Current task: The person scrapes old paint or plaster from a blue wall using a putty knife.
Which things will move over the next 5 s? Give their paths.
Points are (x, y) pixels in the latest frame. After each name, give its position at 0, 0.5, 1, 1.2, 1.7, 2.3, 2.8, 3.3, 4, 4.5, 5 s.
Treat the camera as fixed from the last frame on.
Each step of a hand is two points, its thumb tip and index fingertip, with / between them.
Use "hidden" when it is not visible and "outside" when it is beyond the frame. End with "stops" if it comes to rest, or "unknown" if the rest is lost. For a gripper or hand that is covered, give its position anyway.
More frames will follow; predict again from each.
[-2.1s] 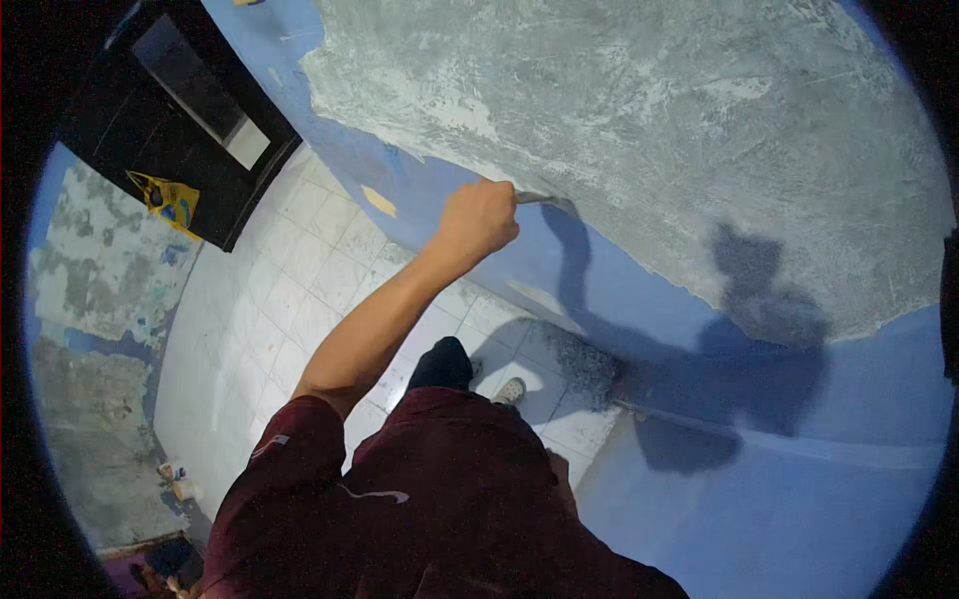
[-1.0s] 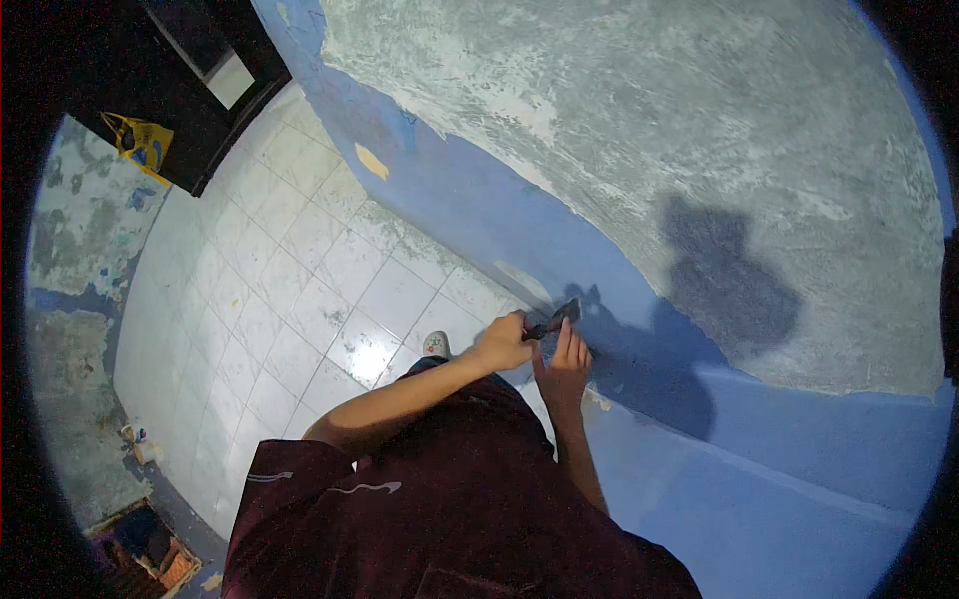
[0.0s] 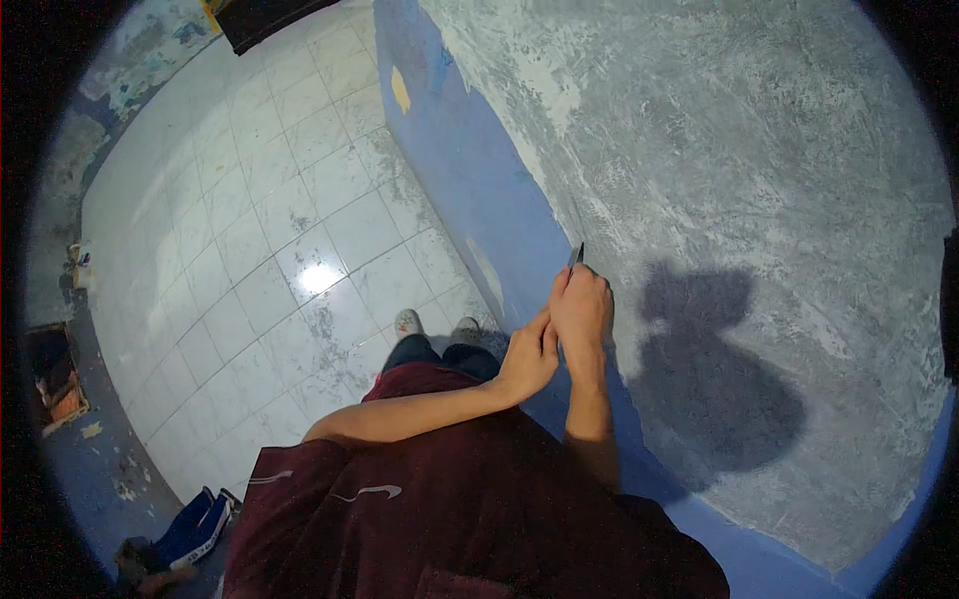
metal putty knife with dark handle: (575, 264) (559, 235) (561, 232) (558, 223) (560, 225) (563, 223) (562, 226) (564, 230) (542, 273) (551, 254) (556, 264)
left hand: (552, 324)/(558, 312) (544, 293)/(553, 285) (547, 298)/(555, 283) (545, 288)/(554, 278) (547, 291)/(556, 272) (543, 288)/(552, 272) (544, 291)/(555, 273) (541, 293)/(550, 277) (545, 263)/(553, 278) (551, 247)/(556, 264) (565, 240)/(556, 265)
right hand: (566, 269)/(572, 281) (556, 241)/(564, 254) (556, 239)/(563, 256) (554, 228)/(561, 246) (558, 227)/(564, 245) (556, 225)/(562, 245) (557, 228)/(567, 249) (561, 231)/(566, 251) (551, 232)/(559, 249) (541, 300)/(556, 301) (524, 304)/(528, 315)

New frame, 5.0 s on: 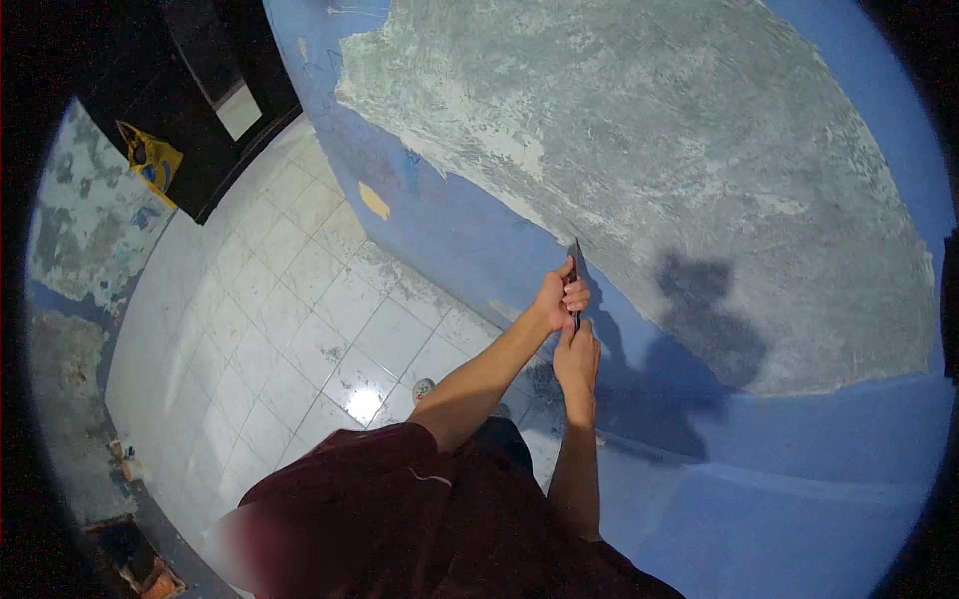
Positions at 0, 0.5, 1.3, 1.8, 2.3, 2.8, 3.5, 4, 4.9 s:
left hand: (572, 256)/(576, 277) (566, 255)/(575, 279) (556, 248)/(563, 282) (555, 248)/(564, 277) (555, 244)/(562, 280) (556, 244)/(570, 266) (550, 243)/(557, 278) (546, 243)/(555, 280) (557, 242)/(567, 273)

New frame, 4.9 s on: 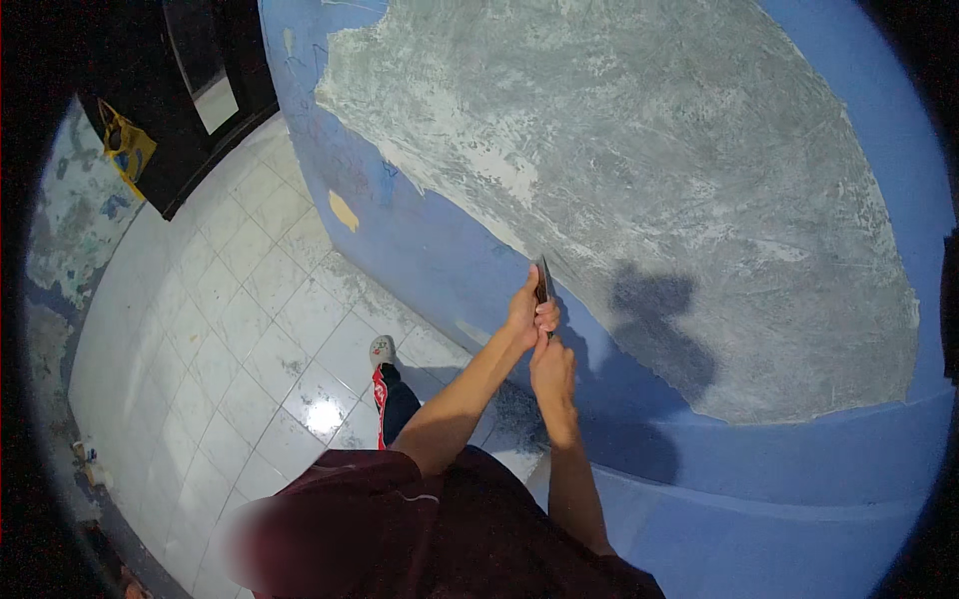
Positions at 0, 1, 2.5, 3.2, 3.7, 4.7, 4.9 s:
metal putty knife with dark handle: (542, 292) (549, 297) (533, 289) (533, 278) (523, 271) (507, 259) (504, 256)
left hand: (536, 269)/(546, 302) (527, 266)/(533, 306) (517, 258)/(518, 300) (519, 259)/(526, 291) (510, 254)/(521, 283) (491, 240)/(507, 266) (488, 240)/(504, 263)
right hand: (544, 336)/(548, 345) (544, 336)/(547, 349) (528, 330)/(531, 342) (537, 324)/(543, 338) (529, 316)/(539, 329) (512, 302)/(521, 316) (508, 300)/(519, 312)

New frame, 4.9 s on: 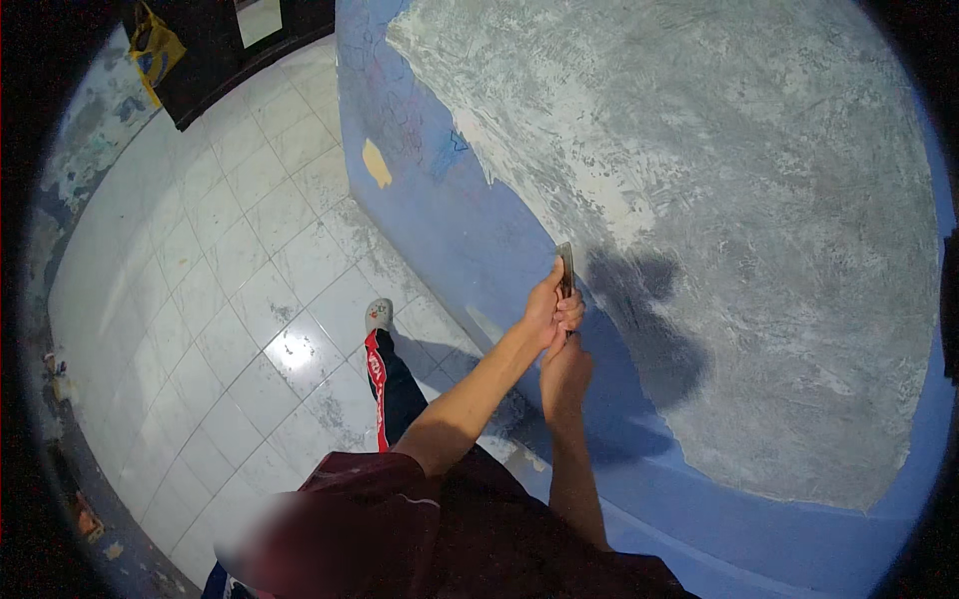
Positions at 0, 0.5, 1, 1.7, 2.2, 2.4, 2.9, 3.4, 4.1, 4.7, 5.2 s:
metal putty knife with dark handle: (566, 280) (563, 276) (564, 275) (551, 256) (550, 257) (547, 254) (549, 253) (546, 251) (545, 246) (542, 241) (529, 226)
left hand: (554, 257)/(567, 290) (560, 253)/(567, 287) (551, 242)/(562, 274) (540, 230)/(552, 265) (542, 229)/(552, 264) (541, 233)/(553, 261) (543, 225)/(553, 255) (540, 219)/(551, 254) (532, 215)/(543, 252) (535, 212)/(546, 246) (521, 205)/(529, 236)
right hand: (560, 329)/(564, 341) (562, 327)/(564, 340) (553, 316)/(557, 324) (550, 307)/(559, 318) (546, 308)/(553, 321) (547, 309)/(553, 325) (546, 302)/(553, 321) (541, 298)/(552, 316) (543, 296)/(552, 313) (541, 290)/(552, 310) (533, 277)/(543, 296)

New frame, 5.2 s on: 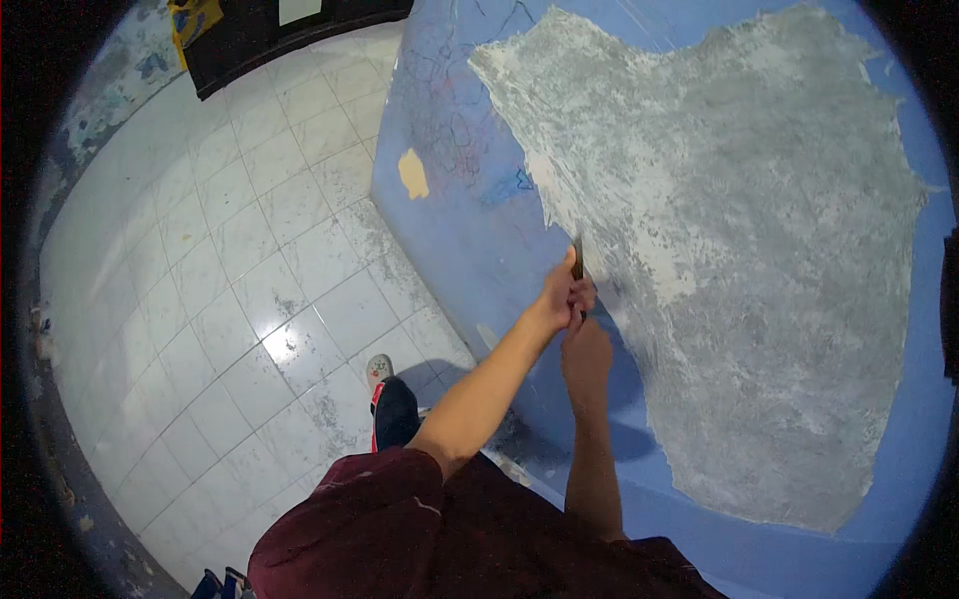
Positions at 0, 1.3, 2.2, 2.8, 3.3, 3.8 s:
metal putty knife with dark handle: (578, 268) (589, 282) stops
left hand: (572, 246)/(577, 277) (581, 252)/(587, 277) (584, 261)/(587, 288) (580, 255)/(587, 281) stops

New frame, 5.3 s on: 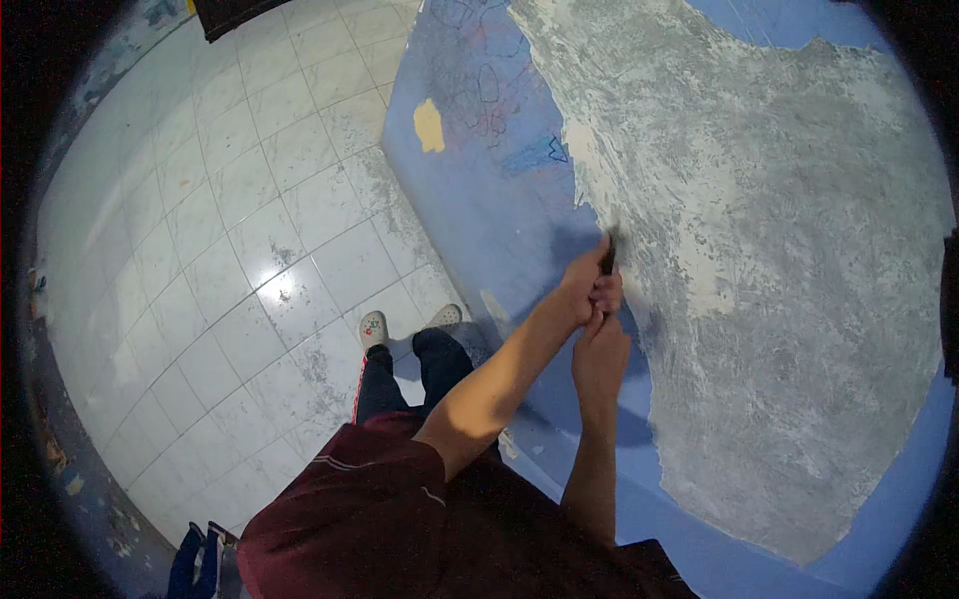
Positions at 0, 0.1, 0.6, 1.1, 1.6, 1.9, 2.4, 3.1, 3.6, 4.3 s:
metal putty knife with dark handle: (607, 264) (606, 253) (600, 241) (605, 255) (602, 256) (593, 233) (603, 250) (609, 257) (599, 250) (508, 328)
left hand: (600, 230)/(608, 262) (602, 228)/(608, 265) (591, 214)/(597, 252) (600, 230)/(606, 258) (601, 229)/(601, 265) (588, 213)/(595, 246) (598, 222)/(603, 258) (598, 219)/(607, 254) (590, 214)/(598, 249) (300, 375)/(296, 368)
right hand: (596, 302)/(595, 309) (598, 302)/(598, 308) (595, 288)/(590, 297) (598, 302)/(591, 309) (591, 302)/(593, 311) (593, 283)/(588, 294) (594, 295)/(593, 307) (598, 292)/(593, 298) (590, 285)/(589, 294) (493, 343)/(502, 348)

